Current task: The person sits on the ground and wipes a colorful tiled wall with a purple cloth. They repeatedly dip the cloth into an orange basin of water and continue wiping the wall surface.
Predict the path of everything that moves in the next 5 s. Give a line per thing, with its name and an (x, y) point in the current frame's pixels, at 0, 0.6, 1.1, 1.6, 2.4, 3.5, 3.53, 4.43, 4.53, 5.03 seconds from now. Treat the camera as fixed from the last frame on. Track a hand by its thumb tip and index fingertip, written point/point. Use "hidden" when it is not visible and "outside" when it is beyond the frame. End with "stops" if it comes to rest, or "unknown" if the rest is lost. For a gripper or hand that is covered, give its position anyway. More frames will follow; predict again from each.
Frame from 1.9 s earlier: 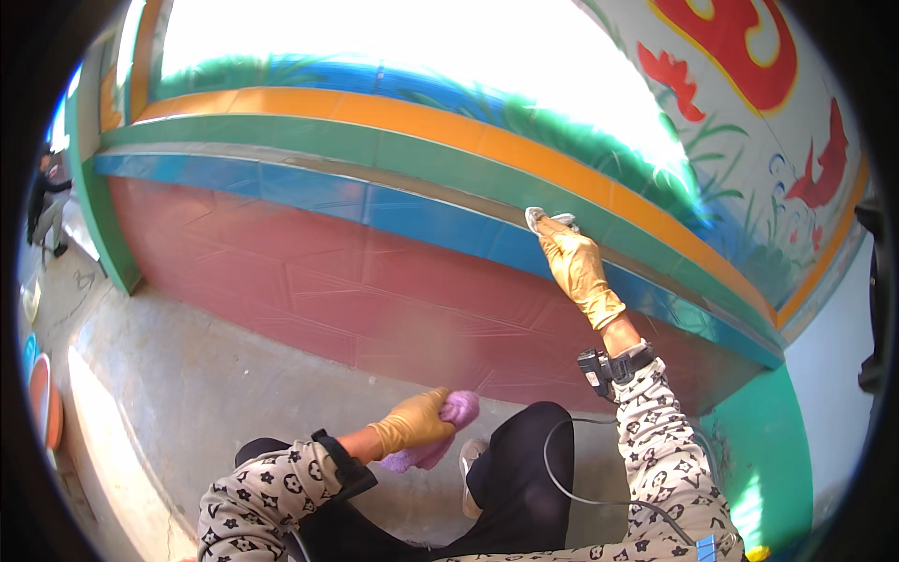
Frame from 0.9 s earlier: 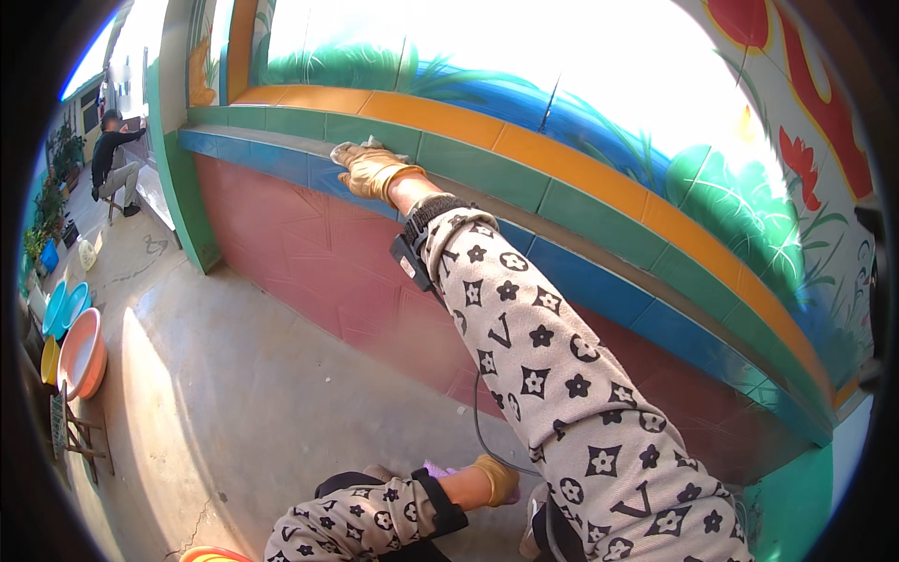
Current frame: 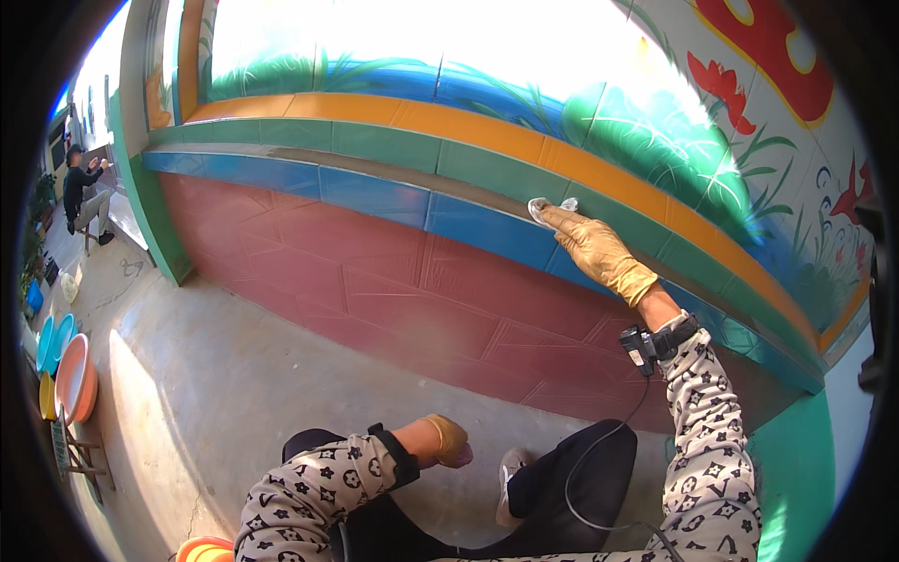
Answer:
small white rag: (546, 209) (659, 260) (726, 298) (693, 277) (769, 337) (651, 256) (643, 252) (611, 221) (611, 241) (610, 244)
purple cloth: (462, 457) (441, 454) (438, 450) (433, 443) (440, 456) (424, 445) (423, 445) (444, 455) (444, 456) (462, 466)
left hand: (456, 455)/(445, 454) (448, 458)/(431, 451) (446, 453)/(434, 443) (435, 448)/(431, 436) (431, 456)/(431, 450) (425, 449)/(425, 436) (424, 449)/(425, 435) (444, 459)/(440, 447) (444, 459)/(441, 447) (450, 468)/(454, 458)
right hand: (558, 236)/(543, 214) (663, 281)/(657, 264) (745, 285)/(733, 281) (703, 287)/(702, 280) (770, 337)/(769, 343) (643, 262)/(643, 265) (630, 258)/(630, 259) (628, 223)/(609, 214) (634, 257)/(617, 243) (637, 263)/(615, 248)

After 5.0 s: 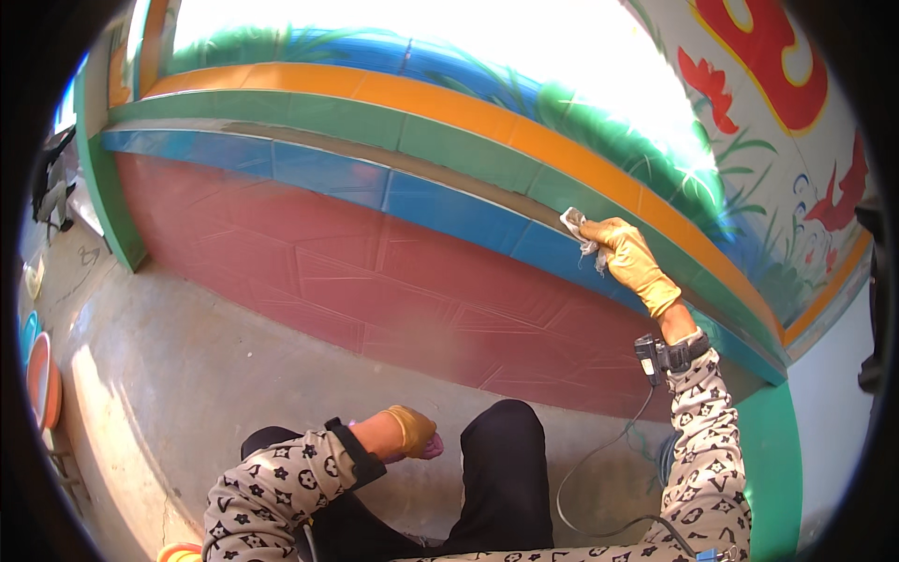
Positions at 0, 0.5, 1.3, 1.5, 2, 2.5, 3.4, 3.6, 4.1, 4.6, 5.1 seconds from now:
small white rag: (577, 228) (378, 149) (211, 124) (194, 120) (186, 122) (240, 126) (474, 190) (571, 231) (659, 266) (662, 275) (686, 296)
purple cloth: (428, 447) (451, 435) (398, 415) (383, 400) (384, 388) (456, 435) (440, 452) (431, 453) (414, 459) (409, 462) (402, 451)
left hand: (417, 448)/(420, 439) (435, 443)/(433, 443) (446, 427)/(448, 429) (446, 413)/(448, 415) (444, 404)/(443, 406) (444, 438)/(442, 437) (425, 450)/(424, 450) (415, 452)/(412, 453) (422, 463)/(410, 455) (414, 463)/(410, 454) (406, 455)/(405, 442)
right hand: (603, 247)/(582, 231) (395, 160)/(378, 155) (216, 132)/(220, 130) (200, 127)/(197, 125) (185, 130)/(179, 132) (233, 134)/(249, 141) (506, 224)/(484, 201) (591, 262)/(575, 239) (674, 285)/(671, 269) (646, 292)/(652, 274) (685, 307)/(684, 302)

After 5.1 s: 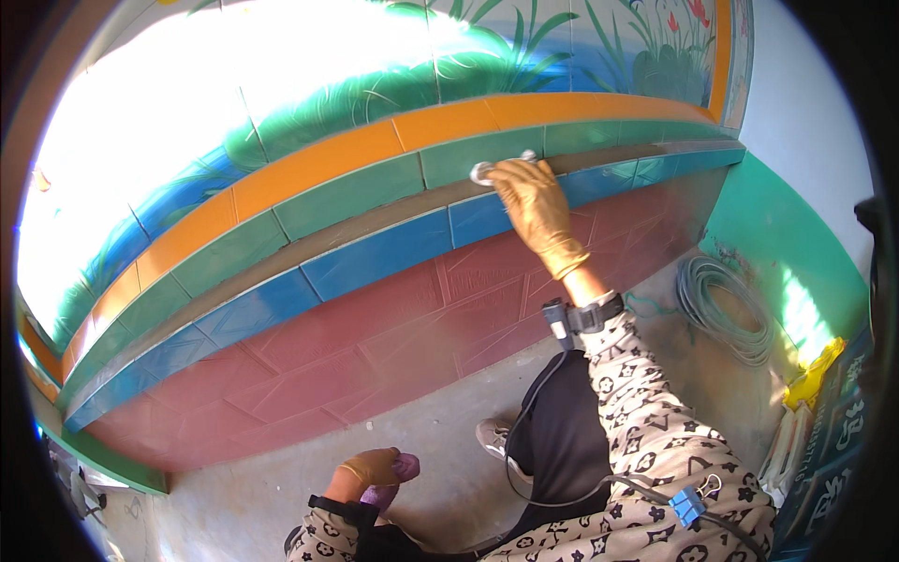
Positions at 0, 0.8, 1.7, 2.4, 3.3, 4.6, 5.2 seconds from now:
small white rag: (493, 169) (440, 184) (175, 304) (272, 254) (531, 165) (182, 306) (136, 335)
purple cloth: (396, 473) (400, 450) (395, 460) (394, 461) (397, 463) (416, 445) (416, 444)
left hand: (398, 475)/(394, 464) (405, 453)/(391, 451) (405, 462)/(395, 464) (401, 463)/(389, 461) (397, 467)/(392, 457) (407, 457)/(407, 458) (411, 447)/(410, 447)
right hand: (498, 181)/(498, 175) (437, 201)/(435, 195) (183, 344)/(174, 319) (289, 277)/(281, 262) (535, 159)/(546, 160) (191, 310)/(195, 304) (154, 336)/(138, 340)

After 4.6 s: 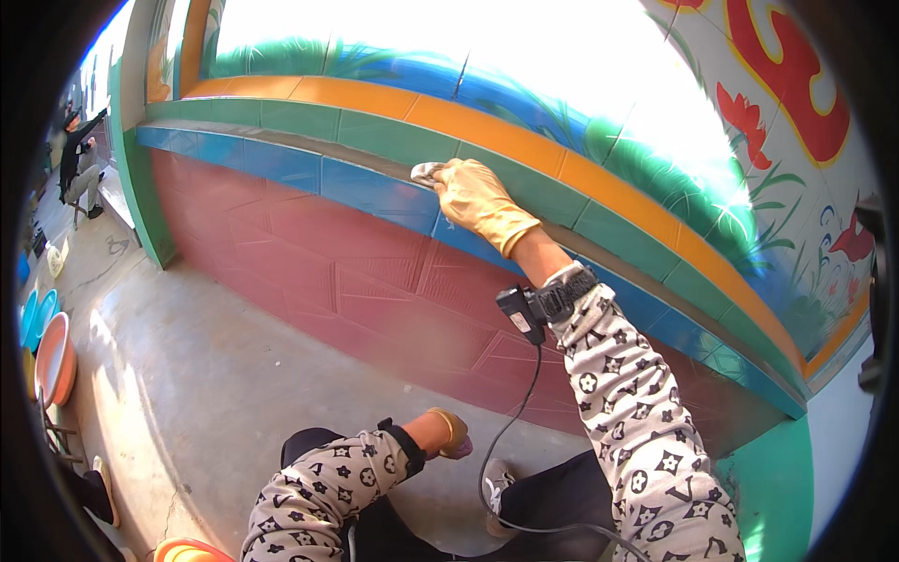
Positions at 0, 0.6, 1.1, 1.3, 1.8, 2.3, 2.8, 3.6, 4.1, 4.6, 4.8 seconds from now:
small white rag: (426, 173) (331, 142) (317, 137) (310, 133) (291, 122) (302, 135) (347, 151) (448, 202) (569, 229) (645, 270) (669, 260)
purple cloth: (459, 448) (467, 448) (434, 448) (439, 454) (452, 466) (462, 452) (417, 410) (380, 380) (322, 378) (309, 407) (302, 405)
left hand: (442, 452)/(442, 453) (460, 447)/(458, 447) (475, 464)/(474, 462) (482, 463)/(475, 459) (496, 462)/(491, 458) (461, 454)/(454, 454) (409, 417)/(405, 416) (389, 383)/(389, 364) (330, 378)/(331, 363) (315, 413)/(315, 402) (308, 413)/(308, 404)
right hand: (436, 184)/(435, 183) (351, 162)/(325, 147) (321, 145)/(310, 149) (308, 139)/(300, 137) (290, 124)/(296, 123) (305, 146)/(301, 142) (363, 164)/(350, 159) (455, 215)/(452, 211) (549, 232)/(559, 229) (627, 260)/(635, 265) (655, 251)/(663, 259)

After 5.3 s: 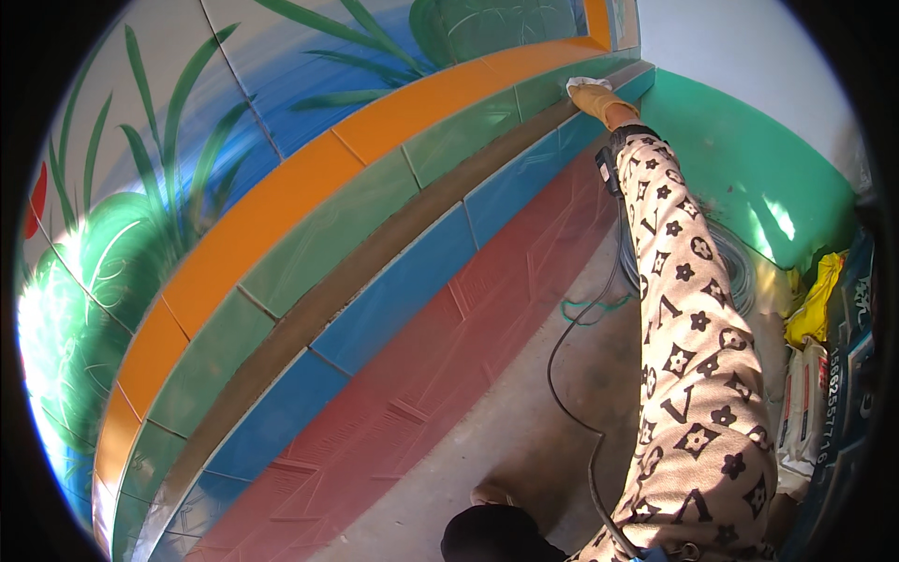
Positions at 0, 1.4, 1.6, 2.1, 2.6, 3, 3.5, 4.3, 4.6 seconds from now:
small white rag: (586, 84) (245, 330) (213, 374) (176, 449) (191, 391) (186, 443) (157, 512) (152, 517) (148, 489)
right hand: (569, 85)/(573, 85) (249, 362)/(257, 353) (232, 410)/(240, 397) (169, 443)/(175, 443) (190, 392)/(189, 378) (196, 446)/(188, 439) (165, 517)/(158, 504) (151, 518)/(149, 509) (145, 488)/(143, 479)

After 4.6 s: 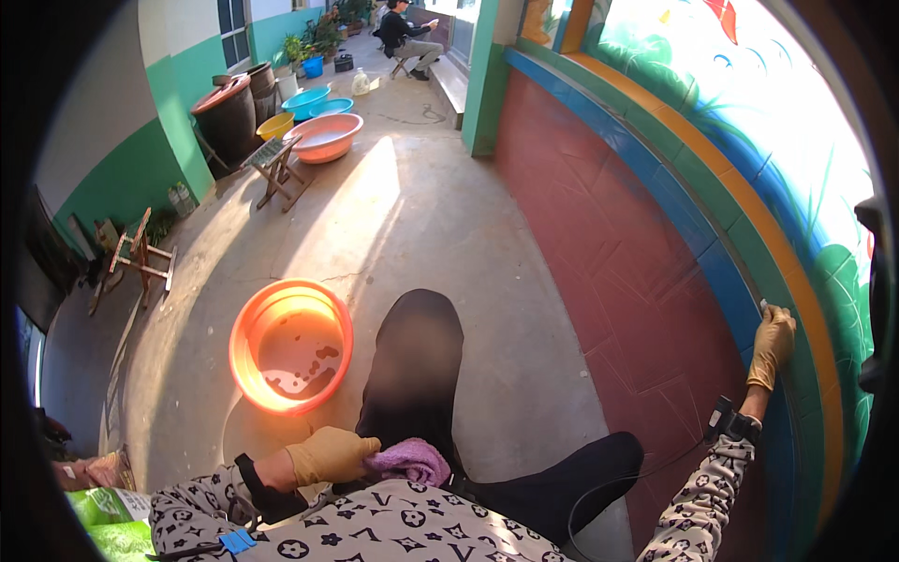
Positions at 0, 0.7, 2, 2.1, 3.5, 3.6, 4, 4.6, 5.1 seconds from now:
small white rag: (764, 306) (370, 276) (302, 348) (307, 353) (305, 368) (296, 367) (283, 355) (254, 327) (253, 323)
purple cloth: (410, 461) (350, 459) stops
left hand: (370, 472)/(371, 454) (350, 309)/(349, 294) (315, 361)/(308, 351) (318, 360)/(311, 353) (303, 372)/(297, 366) (301, 368)/(293, 361) (283, 348)/(282, 348) (245, 303)/(250, 311) (246, 299)/(249, 311)
right hand: (768, 309)/(770, 307) (377, 257)/(374, 263) (442, 271)/(438, 268) (441, 271)/(438, 268) (450, 257)/(444, 253) (448, 255)/(442, 251) (450, 237)/(443, 231) (463, 218)/(456, 208) (468, 222)/(458, 212)

